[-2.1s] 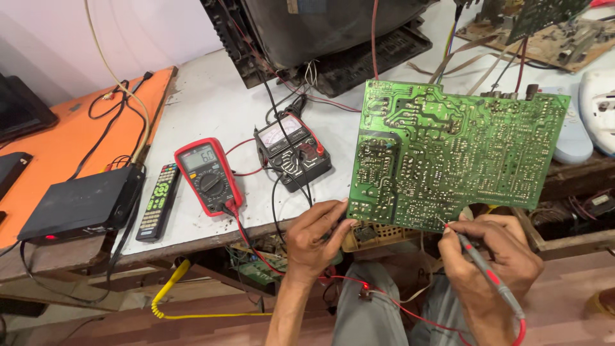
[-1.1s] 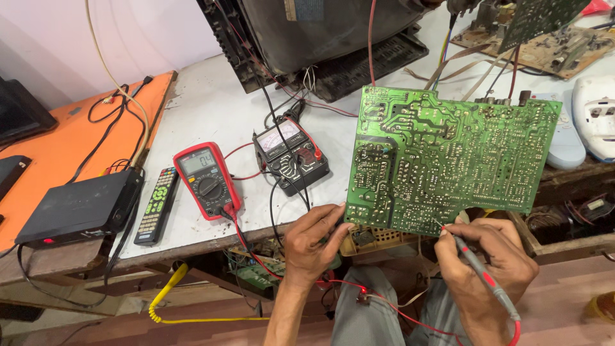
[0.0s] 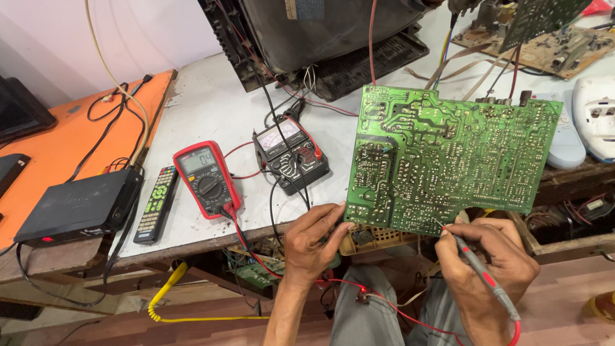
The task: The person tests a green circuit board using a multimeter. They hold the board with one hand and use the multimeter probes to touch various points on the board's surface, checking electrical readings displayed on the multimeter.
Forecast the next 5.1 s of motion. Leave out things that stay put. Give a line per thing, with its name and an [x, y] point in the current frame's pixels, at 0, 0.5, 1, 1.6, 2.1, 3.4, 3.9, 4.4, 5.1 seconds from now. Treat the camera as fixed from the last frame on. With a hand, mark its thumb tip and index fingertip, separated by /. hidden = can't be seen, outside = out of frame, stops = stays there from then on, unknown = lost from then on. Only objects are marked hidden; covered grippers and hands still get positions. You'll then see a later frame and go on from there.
red and grey multimeter probe: [482, 272] [483, 272] [483, 272] [483, 273] [480, 271] [494, 319] [475, 325] [541, 299] [556, 251]
left hand: [350, 224]/[342, 204] [351, 224]/[343, 203] [350, 224]/[343, 203] [351, 225]/[343, 204] [348, 224]/[340, 204] [337, 223]/[331, 201] [323, 235]/[319, 212] stops
right hand: [449, 230]/[454, 225] [450, 231]/[454, 225] [450, 231]/[454, 226] [449, 233]/[455, 227] [446, 232]/[451, 224] [458, 292]/[458, 291] [442, 299]/[445, 298] [507, 269]/[512, 257] [516, 203]/[525, 192]

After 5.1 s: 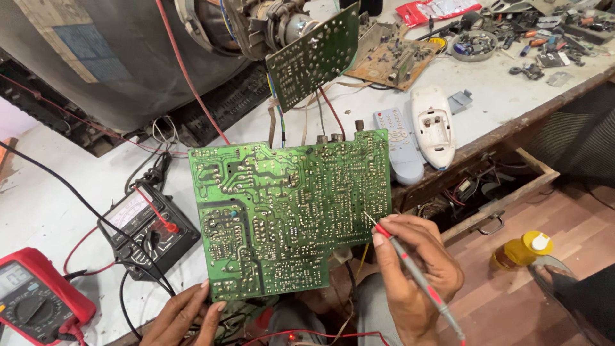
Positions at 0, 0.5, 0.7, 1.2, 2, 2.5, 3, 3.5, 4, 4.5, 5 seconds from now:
red and grey multimeter probe: [421, 281] [415, 275] [414, 275] [408, 276] [437, 287] [438, 283] [437, 281] [441, 283] [442, 281] [437, 240] [439, 246]
left hand: [220, 304]/[207, 282] [220, 302]/[209, 281] [221, 300]/[208, 280] [221, 298]/[207, 278] [220, 300]/[207, 278] [219, 301]/[207, 279] [219, 301]/[207, 279] [219, 301]/[206, 278] [221, 295]/[207, 275] [231, 297]/[216, 277] [233, 296]/[218, 277]
right hand: [380, 235]/[385, 222] [376, 233]/[382, 218] [374, 233]/[380, 218] [368, 235]/[373, 223] [402, 241]/[403, 235] [404, 237]/[405, 231] [403, 235]/[406, 228] [405, 235]/[407, 228] [409, 240]/[412, 235] [418, 242]/[413, 237] [417, 237]/[412, 236]

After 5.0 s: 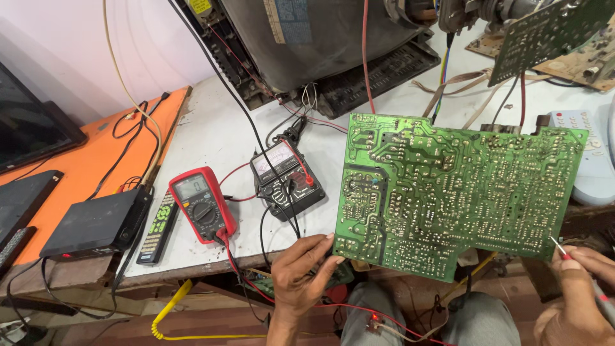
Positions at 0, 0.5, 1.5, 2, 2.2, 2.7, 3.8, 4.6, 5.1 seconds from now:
red and grey multimeter probe: [598, 293] [597, 293] [589, 293] outside outside [580, 283] [614, 341] [611, 335] [609, 335]
left hand: [340, 257]/[332, 235] [340, 257]/[331, 234] [335, 257]/[327, 234] [325, 256]/[319, 232] [326, 256]/[320, 232] [332, 256]/[323, 235] [322, 255]/[315, 232] stops
right hand: [564, 273]/[557, 269] [567, 274]/[558, 266] [556, 264]/[557, 261] [565, 270]/[575, 267] [567, 268]/[577, 265] [545, 260]/[543, 259] [561, 266]/[571, 261] [560, 264]/[567, 259] [557, 263]/[564, 258]

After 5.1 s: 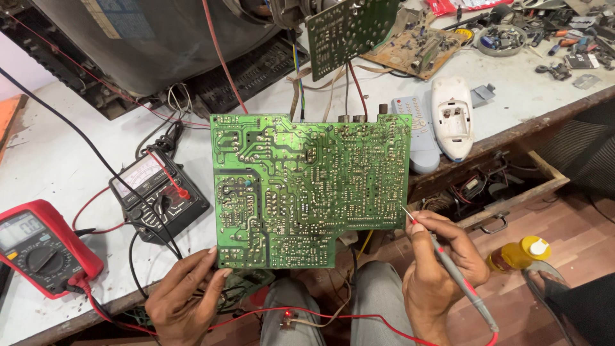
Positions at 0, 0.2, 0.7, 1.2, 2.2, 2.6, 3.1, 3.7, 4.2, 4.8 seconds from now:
red and grey multimeter probe: [455, 273] [457, 274] [454, 250] [453, 235] [457, 269] [447, 250] [458, 247] [459, 273] stops
left hand: [225, 269]/[212, 248] [227, 269]/[214, 246] [231, 267]/[217, 249] [239, 267]/[224, 248] [228, 267]/[214, 247] [229, 269]/[214, 251] [233, 268]/[220, 249] [225, 268]/[214, 246] stops
right hand: [417, 225]/[420, 219] [418, 224]/[424, 219] [417, 233]/[419, 222] [424, 236]/[426, 220] [416, 221]/[420, 217] [413, 226]/[417, 217] [421, 232]/[426, 218] [418, 227]/[423, 221] stops

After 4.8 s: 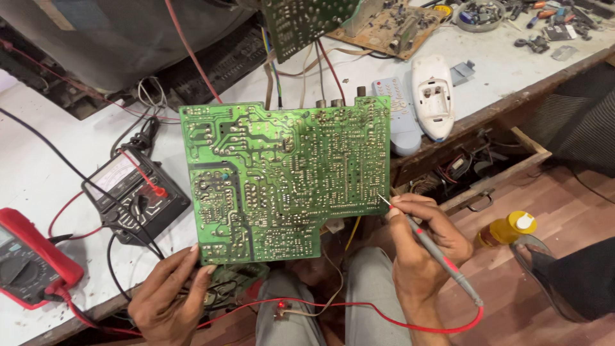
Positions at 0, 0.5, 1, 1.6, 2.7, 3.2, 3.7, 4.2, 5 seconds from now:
red and grey multimeter probe: [437, 254] [425, 218] [434, 221] [431, 225] [432, 223] [442, 248] [438, 249] [438, 245] [439, 233]
right hand: [396, 210]/[398, 201] [402, 215]/[400, 208] [416, 222]/[406, 211] [409, 218]/[402, 215] [414, 223]/[403, 216] [403, 207]/[402, 207] [395, 208]/[398, 200] [397, 204]/[397, 197] [404, 206]/[406, 202]

